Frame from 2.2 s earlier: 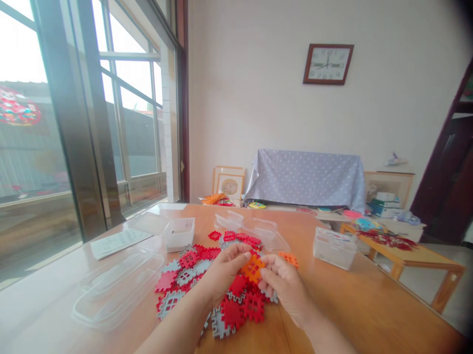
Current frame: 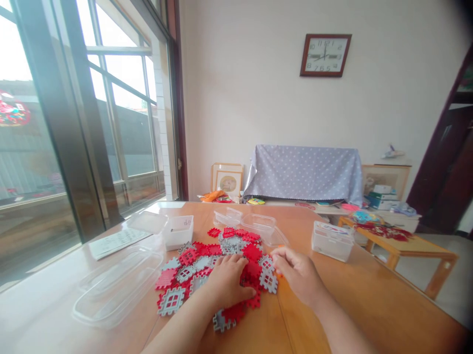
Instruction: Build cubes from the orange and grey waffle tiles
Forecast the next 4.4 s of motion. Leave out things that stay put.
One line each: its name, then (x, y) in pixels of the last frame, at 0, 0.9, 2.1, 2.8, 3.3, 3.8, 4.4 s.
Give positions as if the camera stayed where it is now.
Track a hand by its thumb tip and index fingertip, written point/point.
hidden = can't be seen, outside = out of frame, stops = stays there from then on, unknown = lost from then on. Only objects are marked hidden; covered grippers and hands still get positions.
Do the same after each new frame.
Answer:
pile of red and grey waffle tiles: (214, 274) (211, 279) hidden (199, 278) (205, 279) (202, 278) (206, 279)
left hand: (254, 297)/(252, 267) (214, 235)/(215, 247) unknown
right hand: (276, 257)/(272, 263) (246, 301)/(245, 268) unknown

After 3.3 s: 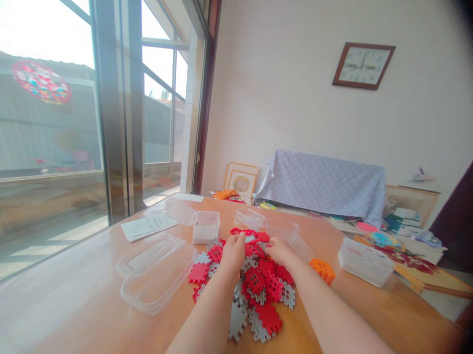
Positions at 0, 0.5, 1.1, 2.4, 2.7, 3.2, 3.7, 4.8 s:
orange waffle tile: hidden hidden (258, 240) (290, 258) (297, 273) (296, 270) (303, 266) (326, 264)
right hand: (264, 249)/(265, 248) (251, 237)/(248, 232) (255, 245)/(257, 249) (307, 272)/(303, 249) (307, 286)/(295, 256) (300, 285)/(295, 253) (313, 280)/(307, 257) (338, 258)/(328, 251)

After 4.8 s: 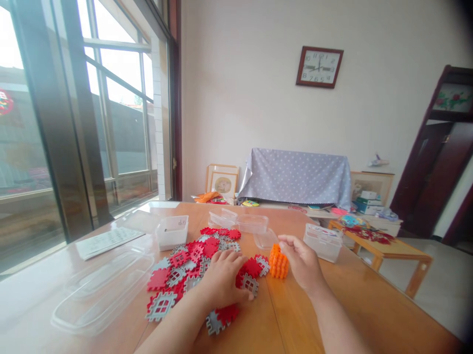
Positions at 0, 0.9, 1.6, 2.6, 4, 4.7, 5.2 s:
pile of red and grey waffle tiles: (205, 274) (209, 276) (203, 274) (205, 277) (200, 275) (207, 268) (211, 263)
left hand: (251, 295)/(251, 262) (201, 233)/(198, 238) (226, 259)/(225, 257) (231, 244)/(233, 242) (214, 242)/(214, 230) (247, 267)/(250, 256) (266, 267)/(271, 252)
right hand: (284, 244)/(280, 239) (229, 310)/(233, 260) (229, 298)/(224, 271) (239, 265)/(239, 251) (294, 238)/(288, 236) (311, 237)/(307, 239) (316, 238)/(312, 241)

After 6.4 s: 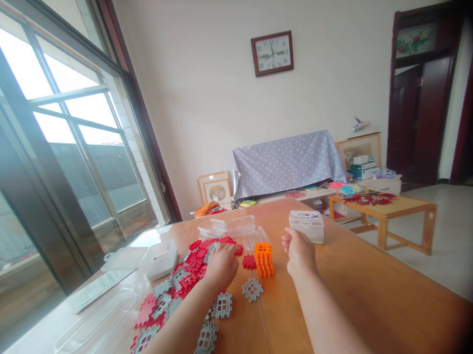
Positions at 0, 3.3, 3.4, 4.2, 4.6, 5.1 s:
left hand: (233, 262)/(240, 252) (245, 240)/(264, 242) (249, 243)/(256, 246) (250, 275)/(251, 272) (249, 272)/(252, 260) (254, 273)/(256, 253)

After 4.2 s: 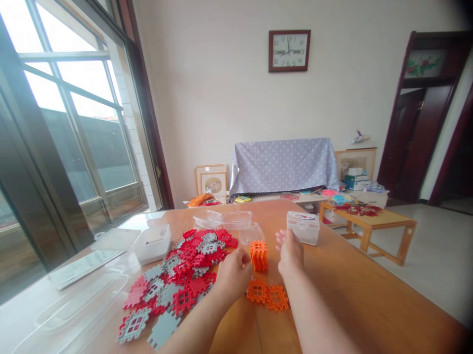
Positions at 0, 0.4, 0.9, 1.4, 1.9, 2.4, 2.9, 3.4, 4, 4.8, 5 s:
orange waffle tile: (257, 291) (257, 291) (257, 291) (257, 293) (248, 256) (241, 249) (233, 260) (238, 249) (252, 241) (254, 246) (254, 246)
left hand: (246, 267)/(246, 264) (245, 264)/(248, 253) (252, 265)/(254, 247) (252, 306)/(257, 289) (243, 262)/(242, 267) (231, 246)/(232, 250) (228, 244)/(227, 249) (235, 251)/(234, 250) (233, 245)/(235, 248) (235, 244)/(246, 244) (237, 242)/(252, 244)
right hand: (288, 230)/(279, 232) (273, 229)/(269, 235) (268, 233)/(267, 244) (275, 227)/(271, 235) (272, 229)/(269, 232) (248, 251)/(244, 236) (230, 265)/(229, 250) (243, 257)/(242, 236) (254, 248)/(254, 237) (266, 243)/(264, 235) (266, 244)/(264, 239)

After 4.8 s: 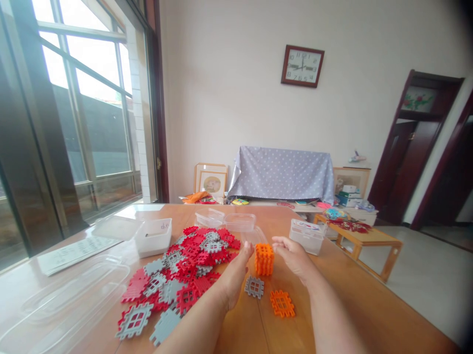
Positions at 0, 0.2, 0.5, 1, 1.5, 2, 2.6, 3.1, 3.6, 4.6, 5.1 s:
orange waffle tile: (282, 304) (282, 304) (282, 304) (282, 304) (285, 291) (260, 257) (256, 253) (267, 244) (267, 247) stops
left hand: (249, 244)/(257, 245) (253, 242)/(264, 246) (256, 243)/(268, 249) (287, 293)/(285, 286) (281, 294)/(279, 304) (253, 248)/(253, 256) (246, 244)/(248, 248) (265, 296)/(269, 296) (253, 271)/(255, 268) (255, 239)/(276, 251) (255, 238)/(275, 240)
right hand: (275, 247)/(272, 239) (276, 248)/(271, 242) (277, 249)/(272, 243) (286, 237)/(283, 236) (289, 234)/(285, 234) (270, 250)/(264, 240) (261, 261)/(257, 245) (270, 249)/(271, 238) (276, 241)/(276, 234) (280, 234)/(258, 242) (277, 234)/(260, 240)

